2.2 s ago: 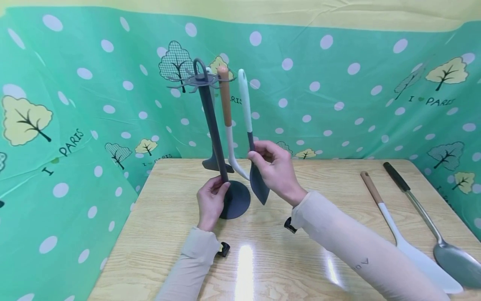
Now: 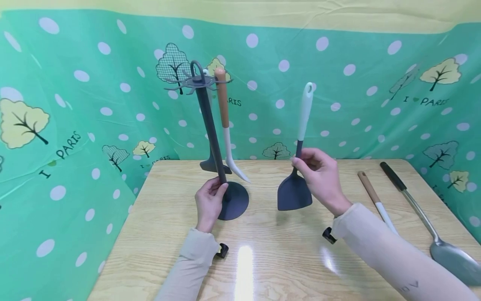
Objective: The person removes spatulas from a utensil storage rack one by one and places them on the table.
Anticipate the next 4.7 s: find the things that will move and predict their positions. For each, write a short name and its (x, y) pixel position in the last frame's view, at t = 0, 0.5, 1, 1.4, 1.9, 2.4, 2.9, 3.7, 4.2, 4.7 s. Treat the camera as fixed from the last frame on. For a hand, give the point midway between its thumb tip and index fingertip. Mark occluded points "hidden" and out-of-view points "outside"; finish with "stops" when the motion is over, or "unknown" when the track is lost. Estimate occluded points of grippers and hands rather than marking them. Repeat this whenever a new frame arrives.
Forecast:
dark spatula with mint handle: (298, 156) (309, 161) (319, 165) (327, 173) (334, 180) (341, 188) (351, 197) (363, 213) (366, 220) (362, 222)
right hand: (292, 158) (304, 163) (314, 167) (323, 173) (331, 179) (339, 188) (349, 195) (361, 210) (363, 217) (358, 218)

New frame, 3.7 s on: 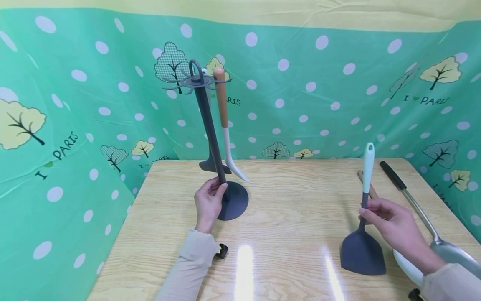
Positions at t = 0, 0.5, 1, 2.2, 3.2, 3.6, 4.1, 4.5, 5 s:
dark spatula with mint handle: (364, 212) (366, 220) (362, 222) (359, 224) stops
right hand: (362, 209) (363, 216) (358, 218) (356, 221) (354, 221) stops

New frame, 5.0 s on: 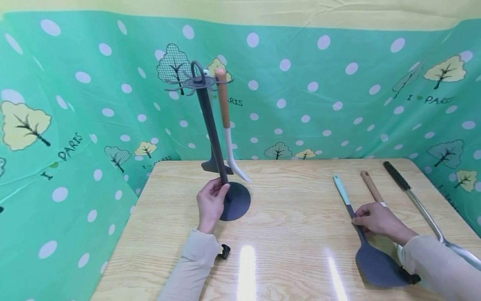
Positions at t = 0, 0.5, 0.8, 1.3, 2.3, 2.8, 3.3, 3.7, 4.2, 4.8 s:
right hand: (355, 223) (356, 223) (356, 223) (360, 216) (344, 205) (331, 203) (318, 199) (310, 195) (299, 189) (289, 180)

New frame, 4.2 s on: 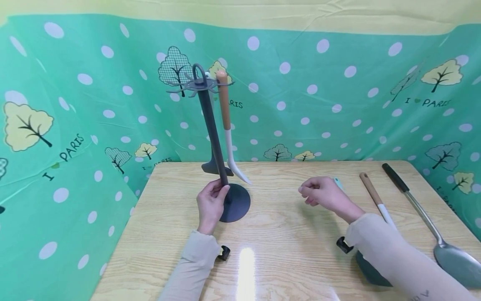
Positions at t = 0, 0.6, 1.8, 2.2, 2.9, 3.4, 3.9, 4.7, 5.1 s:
white spatula with wooden handle: (228, 137) (228, 137) (228, 137) (228, 137) (228, 138) (230, 139) (231, 141) (233, 145) (234, 149)
right hand: (299, 191) (289, 181) (250, 167) (238, 155) (222, 142) (224, 145) (225, 147) (227, 152) (228, 156)

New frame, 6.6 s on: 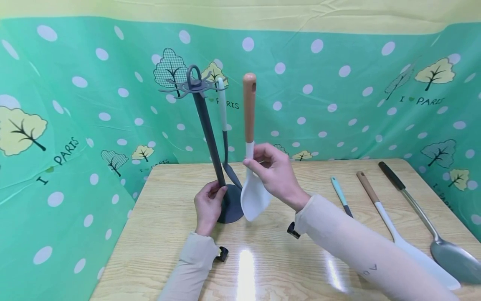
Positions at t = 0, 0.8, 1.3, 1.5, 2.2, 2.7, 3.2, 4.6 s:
white spatula with wooden handle: (250, 152) (275, 157) (291, 165) (298, 170) (316, 183) (324, 192) (326, 201) (323, 206)
right hand: (244, 158) (269, 161) (286, 169) (293, 173) (311, 185) (320, 194) (322, 200) (319, 204)

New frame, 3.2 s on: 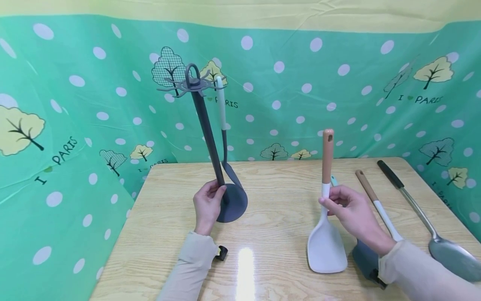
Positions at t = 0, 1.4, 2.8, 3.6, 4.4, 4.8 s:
white spatula with wooden handle: (325, 200) (322, 205) (317, 208) (315, 211) stops
right hand: (321, 199) (318, 203) (314, 207) (312, 208) (311, 211) (311, 213)

